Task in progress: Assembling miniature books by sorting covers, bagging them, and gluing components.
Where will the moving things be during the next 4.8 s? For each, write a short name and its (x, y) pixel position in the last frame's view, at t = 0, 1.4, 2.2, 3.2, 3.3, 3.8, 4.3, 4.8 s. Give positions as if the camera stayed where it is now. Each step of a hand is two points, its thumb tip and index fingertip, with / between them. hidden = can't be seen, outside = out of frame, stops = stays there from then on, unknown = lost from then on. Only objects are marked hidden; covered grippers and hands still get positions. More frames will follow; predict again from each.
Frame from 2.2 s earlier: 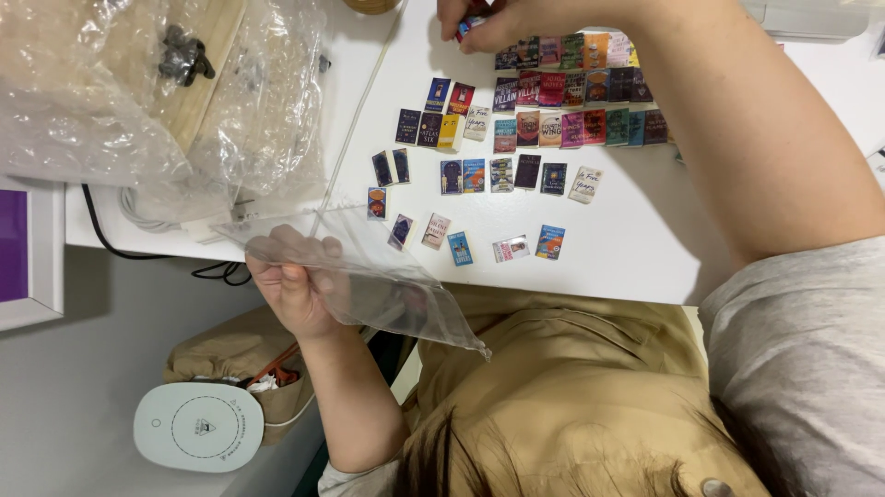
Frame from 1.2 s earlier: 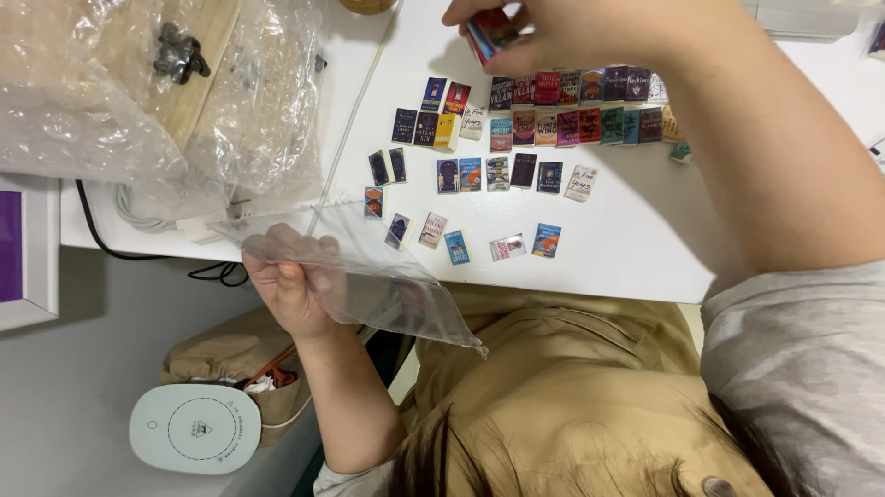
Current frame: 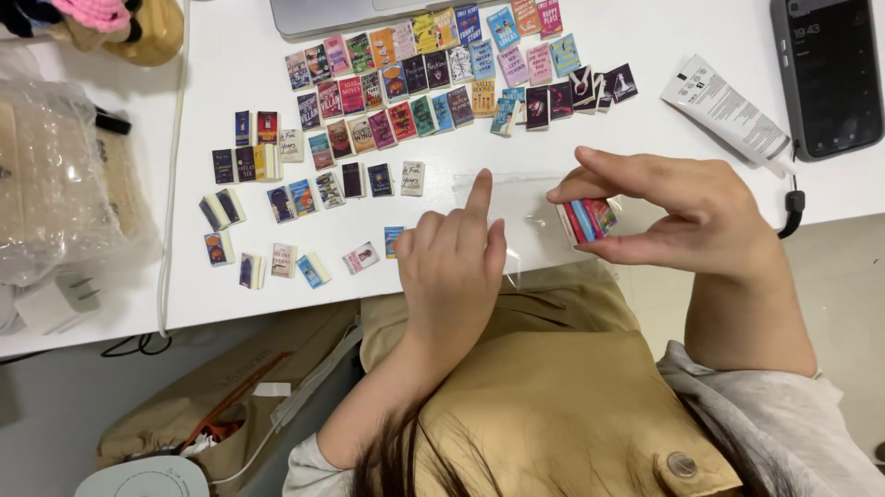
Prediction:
clear plastic bag: (532, 228) (533, 199) stops
small stack of miniature books: (588, 220) (567, 221) (550, 238) (560, 238) (561, 237) (562, 236) (556, 244) (552, 253)
left hand: (492, 219)/(482, 178) (533, 232)/(545, 172) (565, 240)/(543, 162) (577, 250)/(569, 181) (579, 250)/(572, 182) (580, 242)/(581, 195) (591, 247)/(582, 192) (589, 258)/(570, 175)
right hand: (583, 246)/(584, 154) (580, 234)/(572, 187) (557, 250)/(551, 208) (580, 250)/(573, 220) (579, 249)/(572, 218) (592, 246)/(593, 212) (582, 245)/(580, 225) (565, 265)/(547, 238)

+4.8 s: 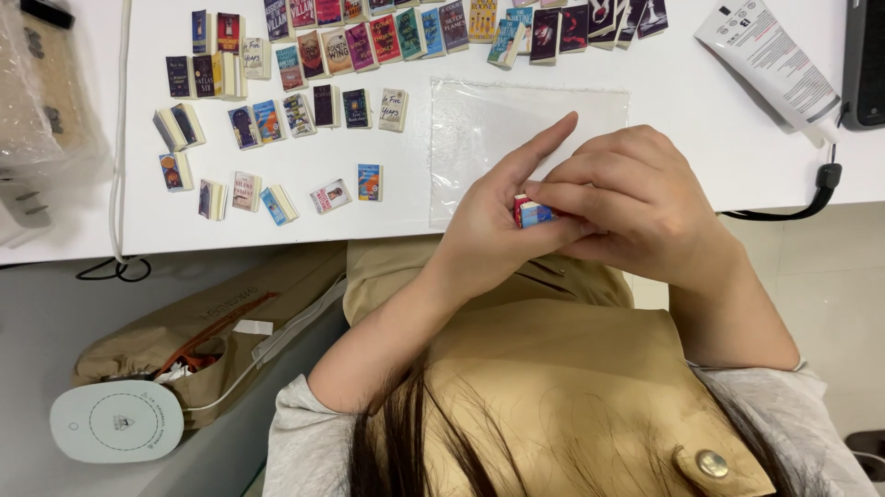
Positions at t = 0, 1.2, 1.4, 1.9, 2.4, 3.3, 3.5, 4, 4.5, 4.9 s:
small stack of miniature books: (536, 210) (559, 202) (546, 200) (553, 187) (556, 187) (582, 199) (582, 202) (567, 205) (558, 208) (548, 210)
left hand: (578, 219)/(570, 120) (537, 160)/(584, 133) (528, 147)/(586, 128) (514, 140)/(579, 135) (566, 198)/(580, 136) (577, 214)/(591, 137) (579, 215)/(591, 144) (585, 213)/(587, 147) (586, 217)/(590, 170) (584, 214)/(588, 169)
right hand: (549, 224)/(533, 191) (544, 228)/(553, 169) (539, 212)/(540, 179) (574, 165)/(562, 167) (583, 157)/(570, 156) (610, 218)/(612, 175) (601, 216)/(607, 178) (597, 214)/(610, 166) (596, 223)/(599, 188) (583, 224)/(585, 182)

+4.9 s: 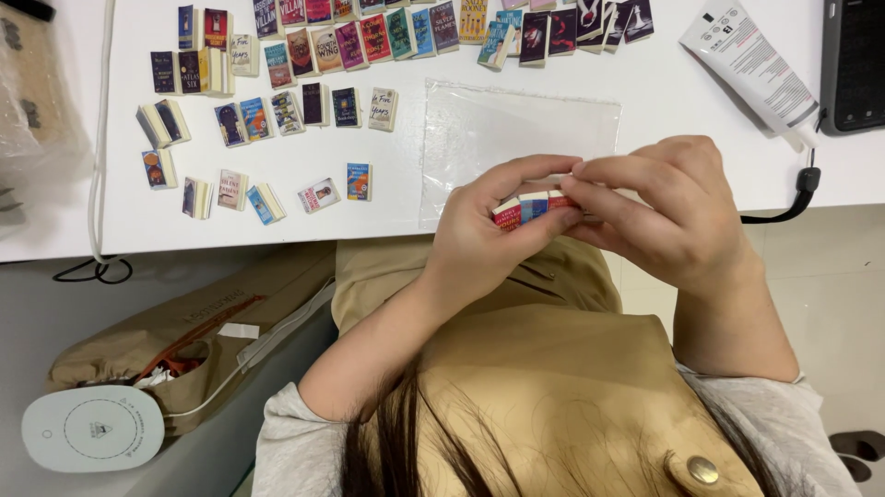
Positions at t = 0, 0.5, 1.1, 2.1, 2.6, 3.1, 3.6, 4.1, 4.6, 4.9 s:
clear plastic bag: (519, 152) (519, 152) (519, 152) (519, 161) (527, 149) (537, 150) (527, 153) (518, 157) stops
small stack of miniature books: (536, 208) (531, 207) (546, 198) (716, 161) (666, 216) (659, 171) (620, 171) (602, 192) (607, 186) (607, 186)
left hand: (572, 212)/(576, 168) (567, 208)/(568, 133) (572, 203)/(587, 130) (576, 220)/(594, 198) (561, 186)/(561, 189) (587, 226)/(593, 235) (606, 240)/(612, 201) (595, 237)/(589, 161) (603, 249)/(592, 163) (604, 245)/(592, 164)
right hand: (571, 222)/(573, 180) (541, 205)/(533, 179) (546, 229)/(543, 177) (671, 174)/(712, 122) (630, 237)/(647, 180) (620, 198)/(631, 156) (587, 186)/(611, 143) (573, 180)/(585, 148) (617, 225)/(635, 138) (630, 203)/(639, 172)

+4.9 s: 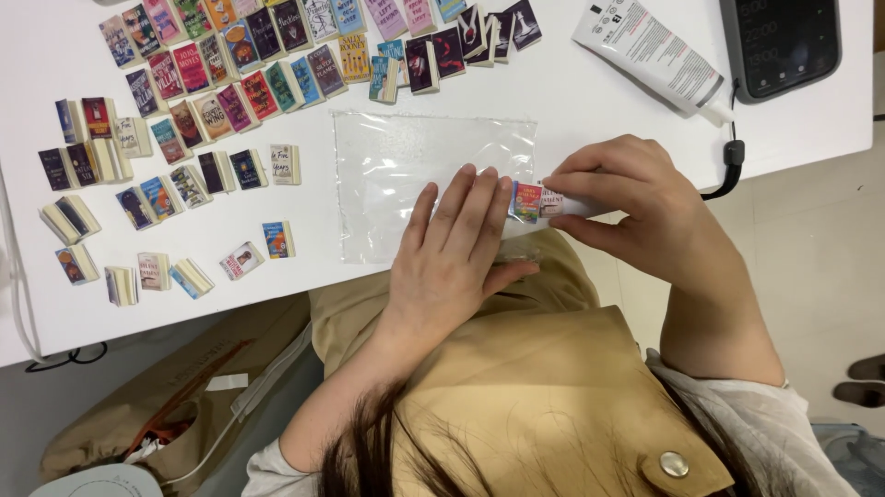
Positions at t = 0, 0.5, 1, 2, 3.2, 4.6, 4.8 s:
small stack of miniature books: (527, 202) (510, 195) (501, 194) (499, 192) (466, 192) (456, 200) (442, 200)
left hand: (540, 257)/(507, 182) (536, 261)/(516, 203) (494, 238)/(510, 196) (520, 245)/(514, 191) (503, 240)/(513, 197) (515, 312)/(489, 245) (459, 276)/(437, 256)
right hand: (552, 215)/(551, 185) (532, 209)/(532, 196) (533, 216)/(554, 199) (540, 217)/(550, 198) (521, 211)/(544, 195) (543, 241)/(505, 216) (529, 246)/(480, 215)

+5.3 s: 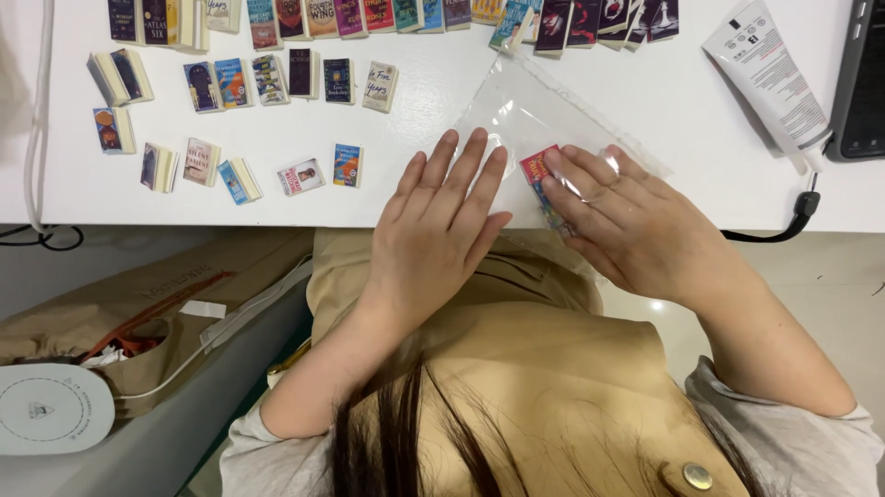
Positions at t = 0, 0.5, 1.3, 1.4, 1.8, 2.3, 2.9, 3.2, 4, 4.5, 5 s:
clear plastic bag: (536, 163) (541, 165) (546, 161) stops
small stack of miniature books: (553, 191) (518, 187) (523, 179) (522, 178) (533, 177) (518, 170) (506, 183) (502, 184) (493, 174) (501, 176) (492, 167)
left hand: (508, 210)/(502, 152) (511, 204)/(511, 143) (509, 196)/(506, 136) (510, 196)/(506, 135) (517, 197)/(519, 137) (514, 201)/(515, 137) (514, 203)/(518, 142) (502, 220)/(493, 199) (502, 228)/(506, 208) stops
right hand: (567, 236)/(541, 180) (560, 240)/(521, 189) (573, 228)/(527, 180) (574, 224)/(527, 180) (579, 218)/(533, 184) (581, 215)/(526, 181) (557, 225)/(516, 185) (550, 219)/(515, 178) (544, 219)/(511, 168) (544, 216)/(521, 174) (547, 228)/(512, 168)

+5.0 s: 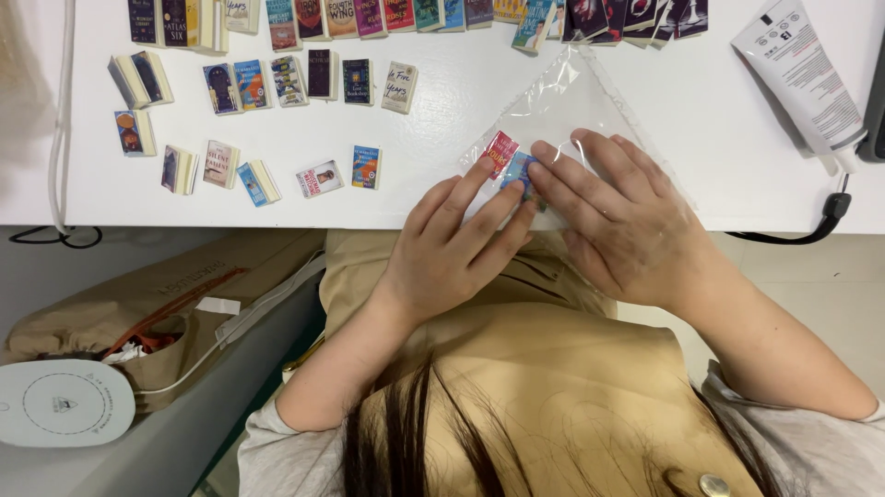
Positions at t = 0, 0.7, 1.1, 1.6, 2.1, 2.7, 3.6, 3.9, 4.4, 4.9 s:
small stack of miniature books: (514, 170) (507, 171) (506, 171) (503, 170) (503, 169) (502, 156) (497, 158) (504, 164) stops
left hand: (529, 228)/(531, 206) (520, 218)/(510, 199) (481, 194)/(503, 176) (481, 193)/(498, 175) (506, 216)/(501, 188) (526, 229)/(514, 187) (514, 211)/(521, 197) (535, 234)/(524, 209) (536, 235)/(525, 219) (536, 237)/(516, 200)
right hand: (569, 231)/(534, 171) (550, 226)/(520, 178) (554, 220)/(524, 181) (534, 229)/(513, 174) (552, 241)/(519, 184) (592, 230)/(571, 177) (578, 231)/(534, 199) (578, 245)/(553, 184) (557, 237)/(537, 182) (549, 244)/(532, 182)

